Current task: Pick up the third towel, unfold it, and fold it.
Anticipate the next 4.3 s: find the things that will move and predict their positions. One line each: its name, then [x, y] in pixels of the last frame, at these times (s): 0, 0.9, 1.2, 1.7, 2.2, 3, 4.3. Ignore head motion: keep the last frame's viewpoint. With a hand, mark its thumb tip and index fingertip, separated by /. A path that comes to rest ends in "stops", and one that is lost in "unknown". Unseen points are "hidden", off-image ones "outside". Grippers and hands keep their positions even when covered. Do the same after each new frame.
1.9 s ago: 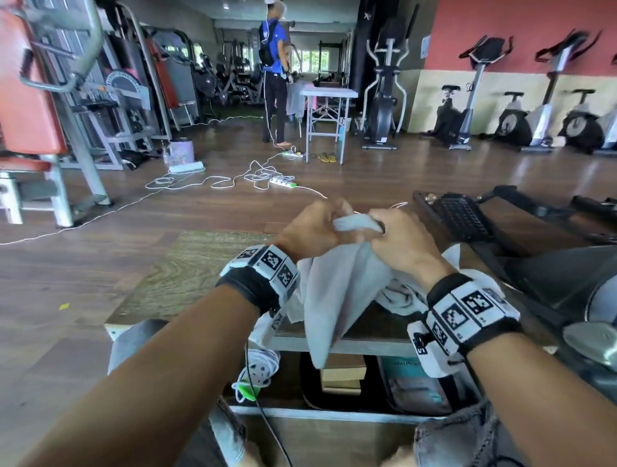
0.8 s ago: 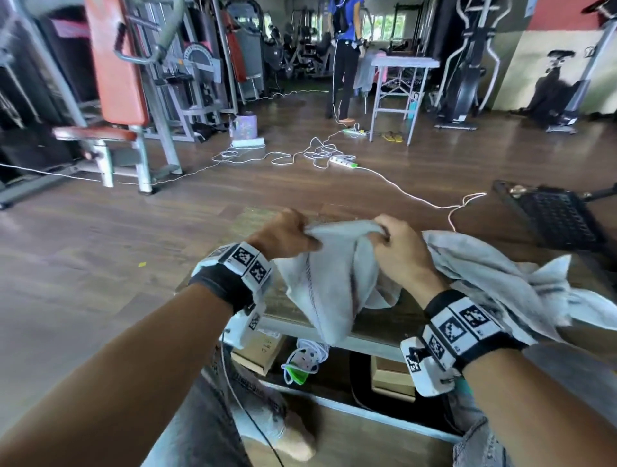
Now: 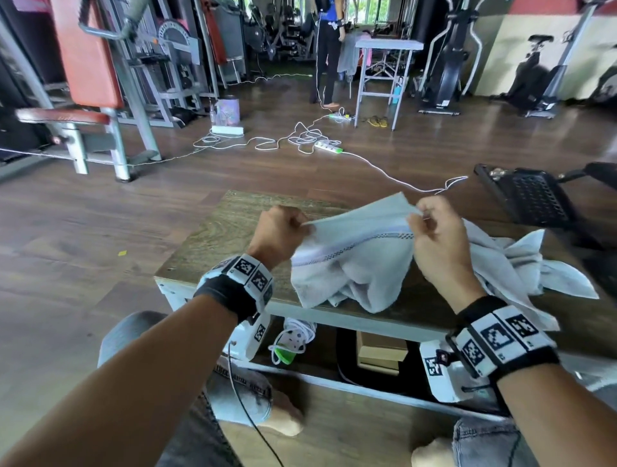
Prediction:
light grey towel with checkered stripe: [354, 254] [352, 281] [353, 282] [350, 264] [349, 162] [342, 165] [340, 218]
left hand: [309, 227]/[305, 232] [309, 245]/[305, 254] [320, 250]/[309, 262] [335, 232]/[334, 239] [306, 136]/[307, 137] [297, 135]/[291, 144] [279, 224]/[268, 229]
right hand: [411, 214]/[413, 213] [393, 256]/[391, 263] [376, 253]/[394, 274] [361, 246]/[354, 243] [394, 146]/[396, 144] [395, 152]/[396, 163] [402, 239]/[399, 242]

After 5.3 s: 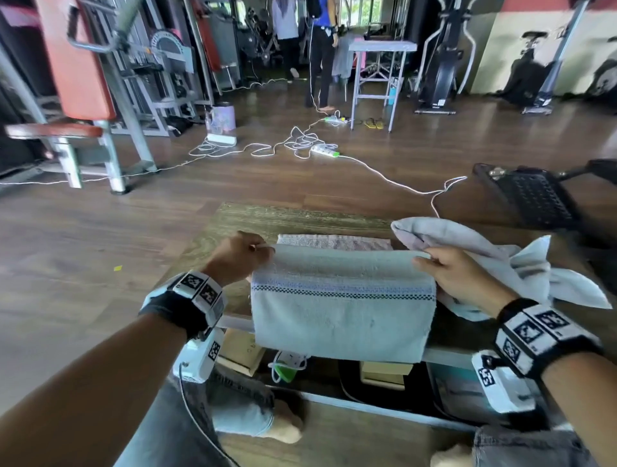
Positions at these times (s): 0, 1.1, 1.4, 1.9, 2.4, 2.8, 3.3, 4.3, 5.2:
light grey towel with checkered stripe: [343, 297] [340, 290] [350, 292] [356, 290] [351, 289] stops
left hand: [272, 251]/[268, 261] [319, 245]/[317, 229] [367, 260]/[367, 253] [368, 255]/[373, 250] [365, 252]/[361, 243] [364, 245]/[366, 245] [362, 239]/[364, 238] [364, 242]/[370, 241] [371, 252]/[363, 245]
right hand: [410, 258]/[407, 262] [374, 246]/[373, 237] [371, 262]/[370, 254] [376, 255]/[376, 251] [370, 249]/[369, 247] [382, 240]/[381, 240] [375, 242]/[371, 243] [371, 241]/[370, 248] [379, 241]/[379, 243]

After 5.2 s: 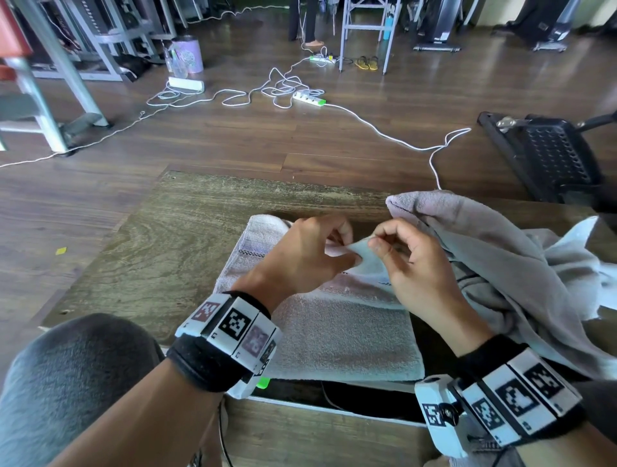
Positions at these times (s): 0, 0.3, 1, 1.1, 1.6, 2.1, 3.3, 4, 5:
light grey towel with checkered stripe: [330, 308] [331, 310] [337, 302] [341, 304] [341, 302] [311, 149] [310, 286] [311, 225] [317, 305]
left hand: [359, 259]/[347, 248] [360, 262]/[346, 255] [282, 231]/[280, 224] [271, 227]/[267, 223] [204, 194]/[209, 190] [118, 57]/[109, 55] [231, 248]/[233, 241] [201, 234]/[193, 228] [263, 321]/[264, 309]
right hand: [371, 242]/[370, 245] [373, 243]/[366, 238] [453, 214]/[443, 211] [470, 214]/[457, 209] [508, 171]/[490, 174] [545, 56]/[540, 54] [384, 247]/[380, 250] [428, 234]/[427, 230] [379, 345]/[376, 329]

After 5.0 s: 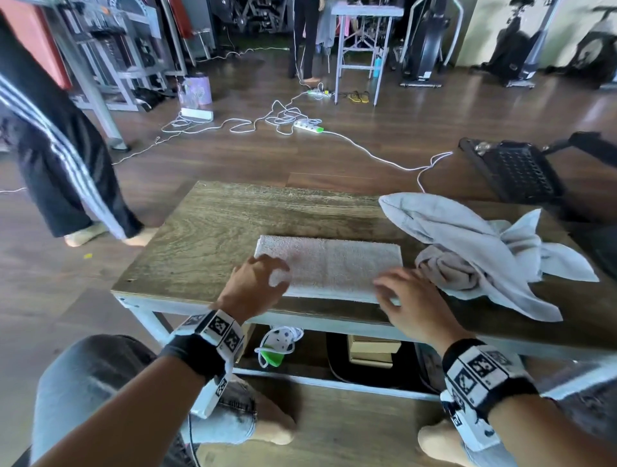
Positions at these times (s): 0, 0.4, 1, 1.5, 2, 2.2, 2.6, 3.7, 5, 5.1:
light grey towel with checkered stripe: [329, 268] [329, 278] [328, 278] [327, 279] [328, 280] [330, 280] [330, 280] [322, 266] [335, 275] [335, 282]
left hand: [290, 278]/[289, 272] [327, 270]/[329, 261] [322, 269]/[313, 244] [306, 268]/[291, 245] [304, 270]/[287, 245] [303, 269]/[286, 244] [303, 270]/[287, 245] [292, 273]/[280, 277] [308, 246]/[297, 237] [313, 268]/[294, 244]
right hand: [376, 296]/[373, 287] [336, 277]/[333, 262] [340, 272]/[347, 249] [367, 271]/[373, 251] [383, 273]/[388, 252] [382, 272]/[388, 251] [380, 273]/[383, 255] [352, 317]/[349, 265] [374, 251]/[372, 258] [373, 253]/[378, 252]

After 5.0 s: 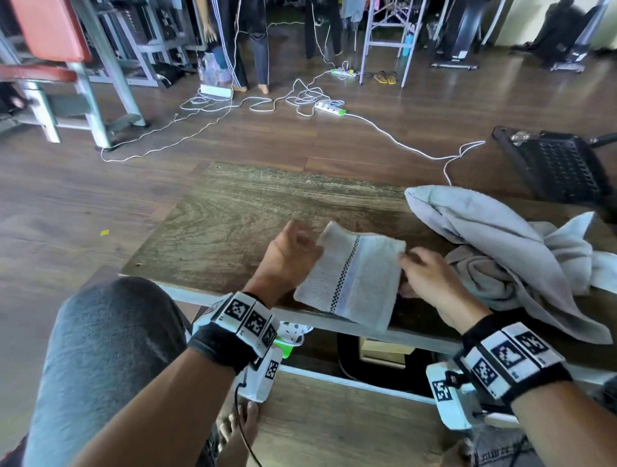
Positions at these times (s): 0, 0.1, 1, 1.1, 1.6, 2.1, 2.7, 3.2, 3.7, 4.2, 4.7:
light grey towel with checkered stripe: [352, 274] [351, 281] [339, 275] [336, 274] [329, 274] [328, 273] [329, 272] [343, 281] stops
left hand: [325, 242]/[313, 230] [328, 265]/[310, 237] [352, 289]/[345, 254] [366, 309]/[357, 257] [356, 263]/[359, 251] [362, 291]/[365, 262] [339, 272]/[344, 244] [343, 284]/[339, 252] [330, 278]/[326, 249] [323, 275]/[299, 258] [334, 269]/[323, 274]
right hand: [397, 251]/[395, 259] [396, 253]/[402, 251] [372, 272]/[385, 284] [373, 273]/[375, 285] [373, 281]/[361, 284] [373, 284]/[359, 288] [359, 283]/[361, 266] [341, 278]/[347, 252] [351, 277]/[367, 249] [357, 280]/[384, 252] [357, 271]/[386, 236]

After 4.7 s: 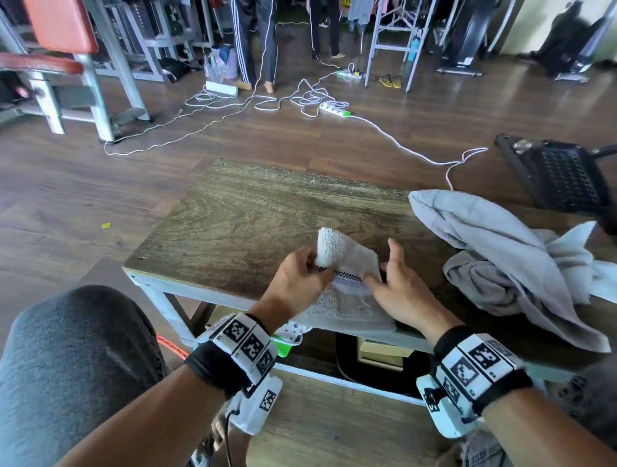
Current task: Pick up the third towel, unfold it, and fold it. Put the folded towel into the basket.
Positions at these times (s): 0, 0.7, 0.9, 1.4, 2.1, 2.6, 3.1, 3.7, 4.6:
light grey towel with checkered stripe: [345, 281] [306, 262] [220, 251] outside [43, 425] outside outside outside outside
left hand: [338, 269]/[327, 273] [277, 247]/[286, 247] [193, 219]/[202, 218] outside [18, 447]/outside outside outside outside outside
right hand: [361, 271]/[389, 238] [356, 238]/[361, 208] [299, 200]/[311, 164] outside/[7, 197] [84, 384]/[73, 380] [85, 451]/[78, 463] [98, 456]/[101, 450] outside/[92, 465] outside/[13, 348]

